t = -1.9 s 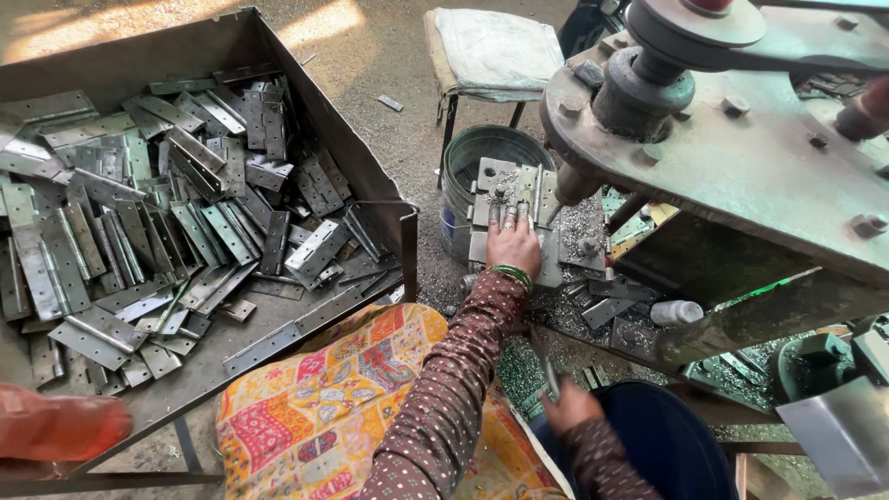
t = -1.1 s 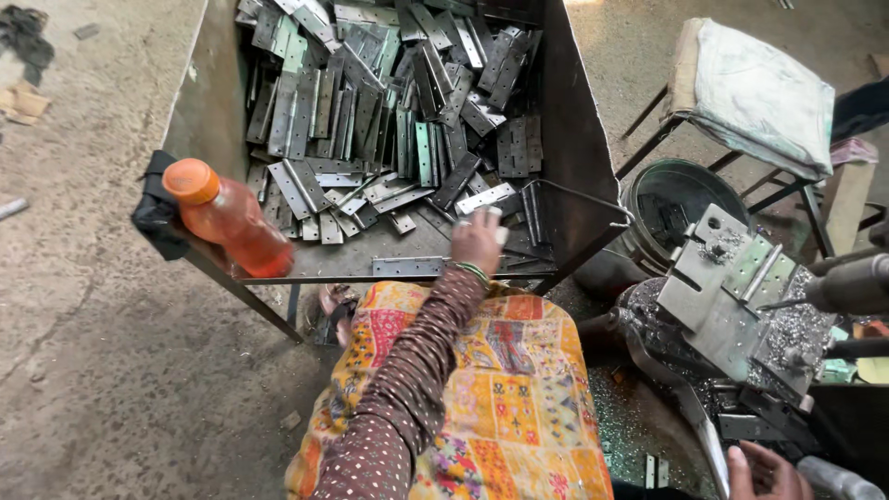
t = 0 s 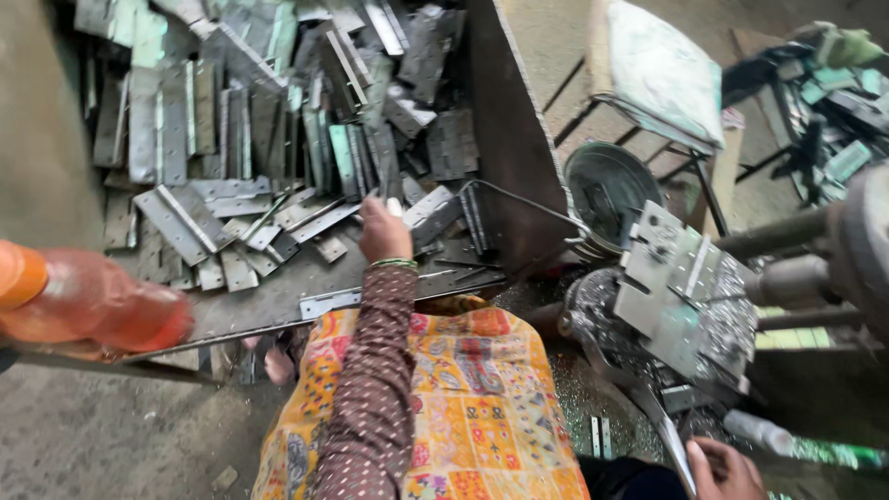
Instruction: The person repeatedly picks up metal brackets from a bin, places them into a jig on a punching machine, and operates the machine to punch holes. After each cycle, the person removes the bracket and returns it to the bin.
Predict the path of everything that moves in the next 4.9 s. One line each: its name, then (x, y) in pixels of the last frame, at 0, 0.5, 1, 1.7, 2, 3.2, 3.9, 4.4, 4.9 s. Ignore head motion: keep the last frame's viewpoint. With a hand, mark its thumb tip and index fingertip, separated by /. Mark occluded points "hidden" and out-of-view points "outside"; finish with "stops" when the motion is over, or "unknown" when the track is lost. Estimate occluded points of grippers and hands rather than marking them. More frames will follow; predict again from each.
metal machine feed lever: (664, 428) (683, 452) (695, 462) (615, 460) (626, 449) (622, 447) (628, 446) (613, 452) (689, 480)
steel hinge bracket: (385, 169) (541, 264) (712, 353) (701, 348) (702, 347) (712, 308) (698, 295) (718, 287) (712, 391)
left hand: (393, 203)/(381, 206) (526, 275)/(521, 256) (705, 405)/(714, 375) (683, 376)/(682, 359) (688, 379)/(680, 362) (688, 355)/(675, 341) (674, 330)/(661, 329) (684, 327)/(674, 323) (690, 420)/(699, 392)
right hand: (693, 441)/(700, 435) (708, 476)/(711, 469) (709, 476)/(711, 469) (606, 483)/(626, 482) (610, 477)/(638, 477) (602, 479)/(628, 481) (608, 475)/(640, 473) (599, 478)/(621, 473) (714, 479)/(733, 475)

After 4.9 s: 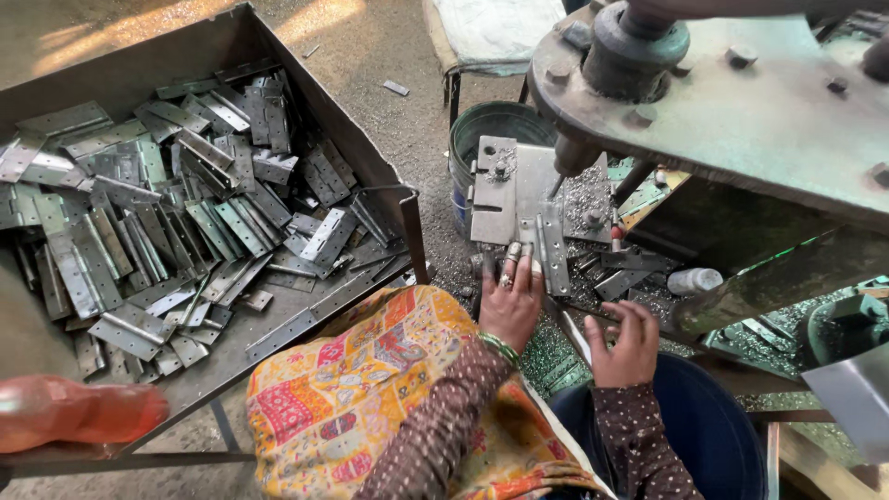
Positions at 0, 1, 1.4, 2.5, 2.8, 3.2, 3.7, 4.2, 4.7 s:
metal machine feed lever: (572, 333) (573, 331) (573, 335) (562, 335) (556, 350) (563, 333) (566, 334) (557, 347) (576, 306)
steel hinge bracket: (543, 253) (497, 217) (538, 228) (536, 222) (536, 218) (540, 196) (542, 191) (526, 173) (531, 161)
left hand: (533, 285)/(533, 259) (513, 238)/(507, 224) (536, 265)/(530, 243) (533, 249)/(527, 236) (530, 258)/(526, 253) (537, 241)/(532, 230) (537, 240)/(534, 233) (533, 221)/(529, 222) (355, 238)/(339, 229)
right hand: (587, 321)/(605, 310) (596, 323)/(618, 313) (589, 327)/(610, 315) (558, 360)/(583, 354) (548, 378)/(571, 370) (557, 359)/(583, 352) (555, 363)/(580, 349) (547, 372)/(569, 362) (585, 327)/(607, 292)

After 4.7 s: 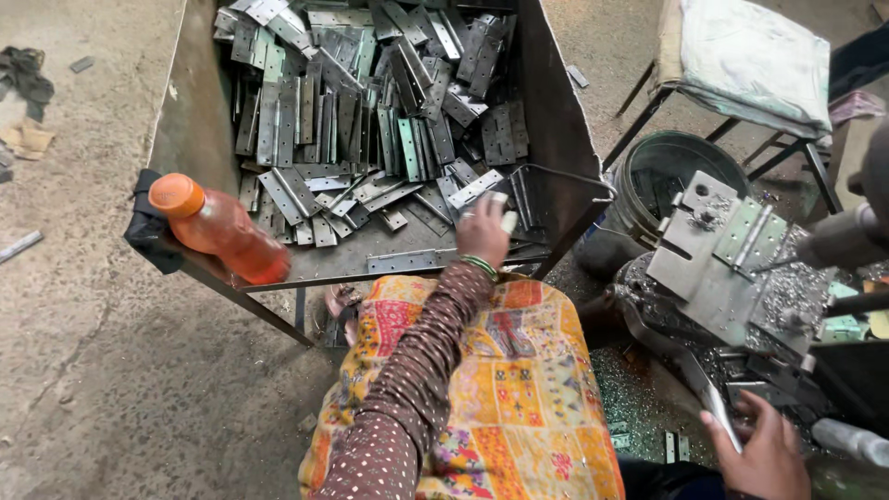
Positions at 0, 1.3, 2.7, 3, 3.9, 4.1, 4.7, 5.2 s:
metal machine feed lever: (706, 392) (704, 389) (684, 399) (653, 423) (665, 414) (687, 407) (679, 409) (676, 411)
steel hinge bracket: (479, 193) (543, 229) (719, 290) (714, 274) (724, 279) (733, 261) (733, 250) (741, 239)
left hand: (512, 213)/(500, 198) (537, 241)/(525, 229) (707, 317)/(701, 303) (706, 305)/(698, 293) (706, 310)/(698, 301) (709, 301)/(706, 292) (713, 289)/(711, 280) (718, 277)/(710, 274)
right hand: (708, 418)/(751, 397) (706, 410)/(735, 397) (668, 431)/(696, 440) (640, 439)/(663, 444) (648, 435)/(678, 439) (667, 424)/(698, 435) (658, 437)/(688, 451) (661, 429)/(684, 441)

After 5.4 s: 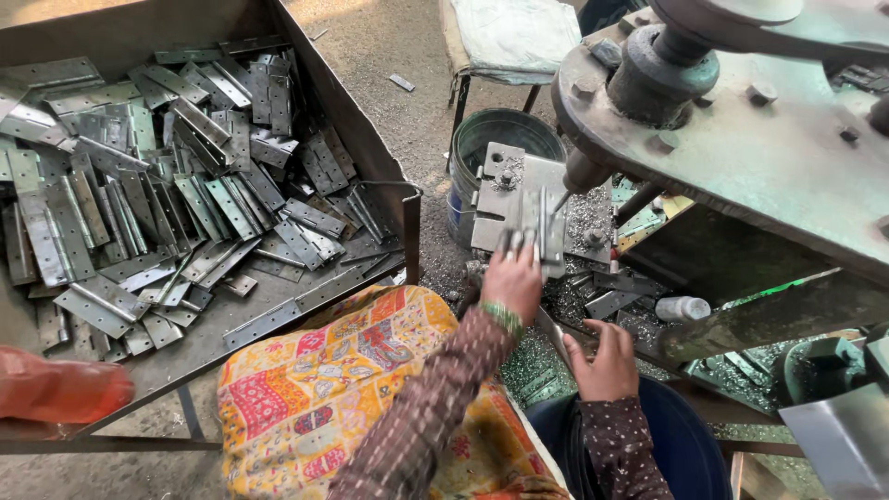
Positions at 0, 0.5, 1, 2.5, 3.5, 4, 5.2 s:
metal machine feed lever: (558, 340) (563, 347) (563, 349) (548, 355) (559, 342) (568, 339) (584, 304)
steel hinge bracket: (539, 229) (550, 240) (499, 217) (544, 210) (545, 181) (548, 174) (548, 174)
left hand: (533, 275)/(529, 258) (568, 260)/(554, 257) (528, 260)/(503, 236) (535, 251)/(531, 232) (539, 229)/(537, 223) (534, 249)/(535, 236) (310, 219)/(315, 207)
right hand: (568, 338)/(592, 326) (579, 337)/(599, 322) (577, 340)/(594, 328) (538, 383)/(562, 373) (549, 367)/(576, 367) (558, 352)/(581, 348) (613, 316)/(622, 318)

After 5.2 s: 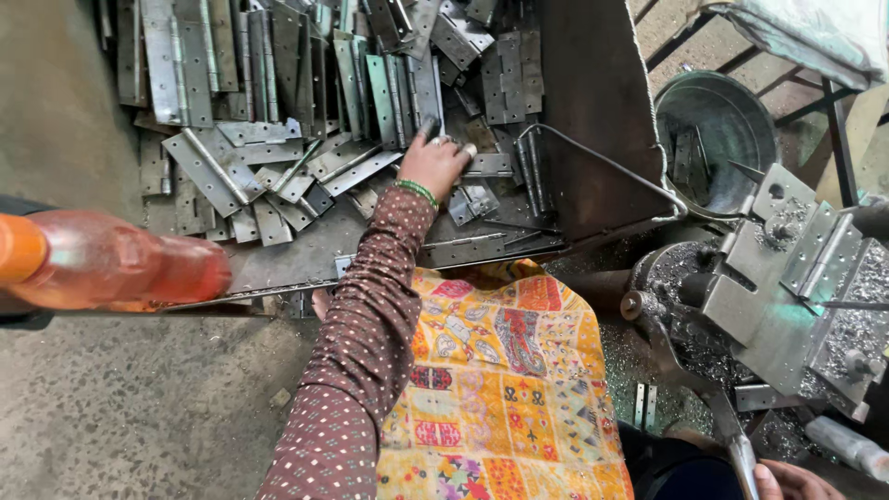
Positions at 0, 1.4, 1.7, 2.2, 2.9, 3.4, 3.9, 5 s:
metal machine feed lever: (722, 414) (736, 470) (750, 494) (687, 467) (665, 463) (693, 450) (668, 454) (648, 449)
steel hinge bracket: (479, 165) (776, 472) outside (834, 398) (807, 367) (818, 372) (837, 369) (885, 313)
left hand: (457, 162)/(469, 149) (636, 410)/(663, 395) (793, 453)/(816, 426) (748, 393)/(750, 375) (748, 368)/(734, 358) (755, 371)/(743, 353) (760, 379)/(748, 367) (774, 339)/(761, 333)
right hand: (762, 455)/(767, 461) outside outside (677, 489)/(709, 480) (652, 484)/(673, 487) (665, 468)/(693, 475) (643, 470)/(672, 476) (626, 478)/(654, 471)

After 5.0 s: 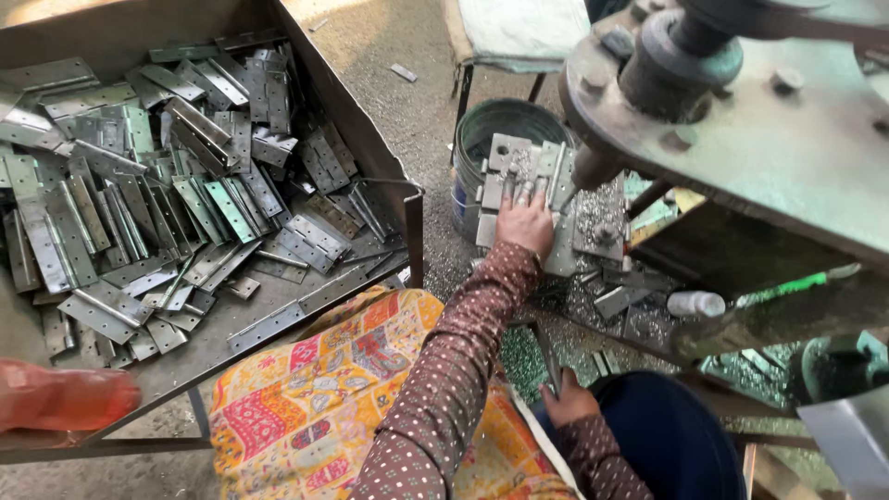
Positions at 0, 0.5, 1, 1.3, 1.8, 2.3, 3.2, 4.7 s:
metal machine feed lever: (547, 361) (577, 346) (573, 344) (577, 345) (565, 335) (554, 358) (567, 347) (570, 323)
steel hinge bracket: (553, 176) (549, 263) (527, 229) (513, 230) (547, 237) (546, 238) (553, 203) (553, 178)
left hand: (540, 228)/(537, 229) (542, 300)/(547, 271) (569, 258)/(568, 243) (533, 258)/(506, 242) (539, 259)/(537, 239) (539, 265)/(533, 249) (547, 254)/(542, 244) (361, 245)/(332, 223)
right hand: (539, 391)/(563, 377) (595, 326)/(615, 314) (596, 328)/(619, 317) (596, 333)/(614, 322) (570, 351)/(598, 326) (543, 380)/(568, 365) (555, 371)/(582, 371) (590, 332)/(603, 326)

